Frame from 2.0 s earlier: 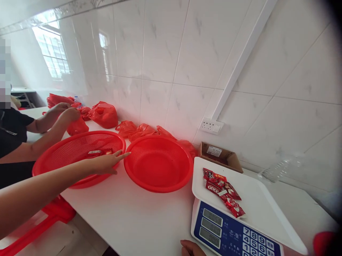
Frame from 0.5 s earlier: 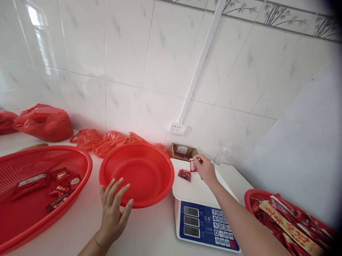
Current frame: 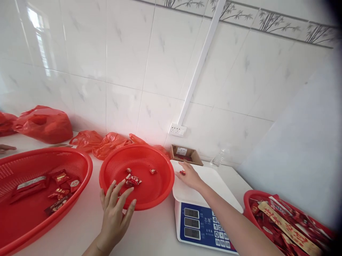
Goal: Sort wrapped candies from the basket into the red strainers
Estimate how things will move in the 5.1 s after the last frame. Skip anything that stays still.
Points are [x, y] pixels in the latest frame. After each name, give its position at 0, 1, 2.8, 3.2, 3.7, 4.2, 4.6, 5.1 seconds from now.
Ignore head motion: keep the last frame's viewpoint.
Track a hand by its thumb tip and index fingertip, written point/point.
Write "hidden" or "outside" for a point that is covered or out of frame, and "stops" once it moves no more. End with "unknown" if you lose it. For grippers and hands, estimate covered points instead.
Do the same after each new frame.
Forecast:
handful of red and orange candy packets: hidden hidden hidden [222, 185] [188, 179] [189, 179] [189, 180] [185, 179]
right hand: [176, 172]/[178, 163] [224, 189]/[221, 178] unknown

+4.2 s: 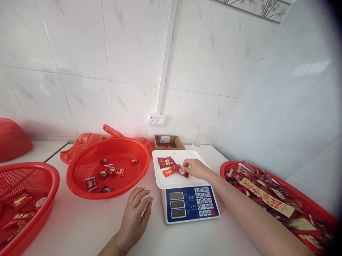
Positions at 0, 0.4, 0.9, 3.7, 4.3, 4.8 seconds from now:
right hand: [184, 168]/[183, 169] [179, 170]/[179, 172] [169, 165]/[165, 158] [227, 176]/[227, 180] [193, 166]/[189, 165] [171, 173]/[170, 161]

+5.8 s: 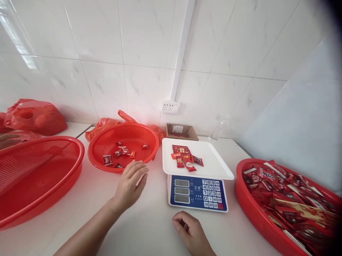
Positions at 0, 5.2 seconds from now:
round red plastic strainer: [124, 147] [121, 154]
left hand: [145, 176]/[149, 171] [86, 171]/[97, 164]
right hand: [173, 221]/[172, 227] [181, 203]/[178, 198]

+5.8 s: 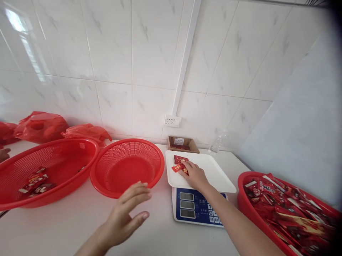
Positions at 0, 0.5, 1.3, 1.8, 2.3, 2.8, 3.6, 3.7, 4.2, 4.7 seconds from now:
handful of red and orange candy packets: [181, 164] [177, 150] [119, 173] stops
handful of red snack packets: hidden hidden hidden hidden hidden hidden [260, 192] [260, 190] [215, 167] [202, 167]
left hand: [146, 213]/[151, 196] [163, 224]/[167, 226] [160, 217]/[164, 219] [155, 206]/[159, 197] [151, 197]/[152, 186] [160, 209]/[160, 204] [159, 207]/[158, 203] [159, 207]/[158, 203] [159, 203]/[161, 203] [157, 204]/[161, 204]
right hand: [180, 170]/[182, 162] [171, 150]/[171, 149] [182, 160]/[183, 162] [137, 165]/[136, 162] [150, 178]/[152, 174] [265, 219]/[252, 200] [258, 198]/[256, 198] [264, 189]/[263, 192] [220, 161]/[218, 162] [214, 160]/[213, 162]

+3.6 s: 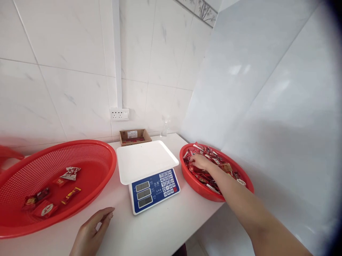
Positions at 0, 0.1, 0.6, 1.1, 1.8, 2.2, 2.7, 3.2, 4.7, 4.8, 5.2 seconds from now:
handful of red snack packets: [191, 159] [191, 158] [156, 153] [143, 158] [135, 162] [131, 153] [130, 158] [130, 156] [128, 162] stops
few small orange-red candies: hidden hidden hidden hidden hidden hidden hidden hidden [191, 151] [188, 150] [149, 162]
right hand: [191, 164]/[191, 164] [193, 156]/[193, 159] [165, 145]/[164, 146] [160, 146]/[160, 148] [147, 154]/[147, 155] [146, 147]/[145, 149] [145, 153]/[146, 157] [139, 164]/[139, 157] [191, 152]/[189, 150] [187, 149]/[185, 147] [148, 157]/[147, 157]

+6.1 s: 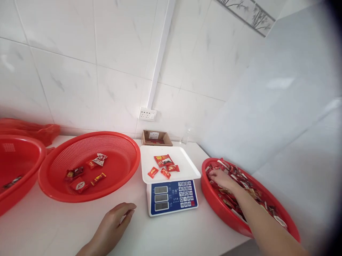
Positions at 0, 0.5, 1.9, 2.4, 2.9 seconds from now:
handful of red snack packets: [164, 161] [164, 161] [164, 161] [164, 161] [155, 163]
red and gold snack packet: hidden hidden [223, 170] [167, 163] [160, 160]
right hand: [212, 177]/[208, 180] [207, 178]/[205, 184] [233, 166]/[233, 168] [180, 159]/[179, 153] [160, 160]/[160, 156]

